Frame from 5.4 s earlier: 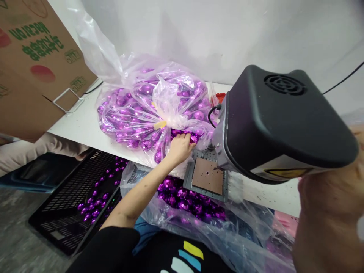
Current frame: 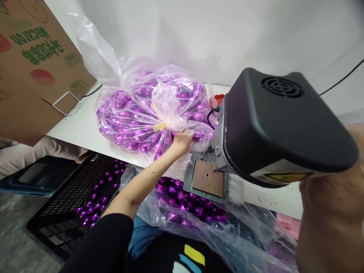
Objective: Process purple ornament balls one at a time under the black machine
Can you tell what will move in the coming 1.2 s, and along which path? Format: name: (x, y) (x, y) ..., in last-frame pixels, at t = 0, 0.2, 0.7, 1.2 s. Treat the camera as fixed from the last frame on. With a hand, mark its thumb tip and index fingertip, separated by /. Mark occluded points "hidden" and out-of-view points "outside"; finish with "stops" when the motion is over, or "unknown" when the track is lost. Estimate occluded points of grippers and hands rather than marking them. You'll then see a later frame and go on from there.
shiny purple ornament ball: hidden hidden (195, 160) (200, 168)
left hand: (187, 137)/(193, 134) (189, 137)/(191, 131) (197, 160)/(198, 153) (202, 169)/(201, 160)

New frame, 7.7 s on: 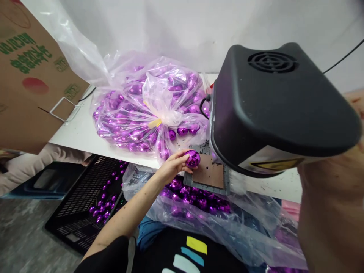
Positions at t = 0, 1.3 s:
shiny purple ornament ball: (193, 159) (200, 163)
left hand: (191, 156)/(194, 152) (203, 165)/(201, 155)

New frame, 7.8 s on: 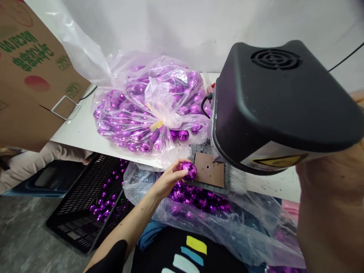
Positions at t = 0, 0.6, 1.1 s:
shiny purple ornament ball: (188, 171) (193, 176) (196, 165)
left hand: (187, 170)/(190, 162) (191, 175)/(197, 165) (200, 167)/(199, 158)
right hand: (329, 100)/(304, 111) (320, 101)/(301, 112) (326, 99)/(303, 113)

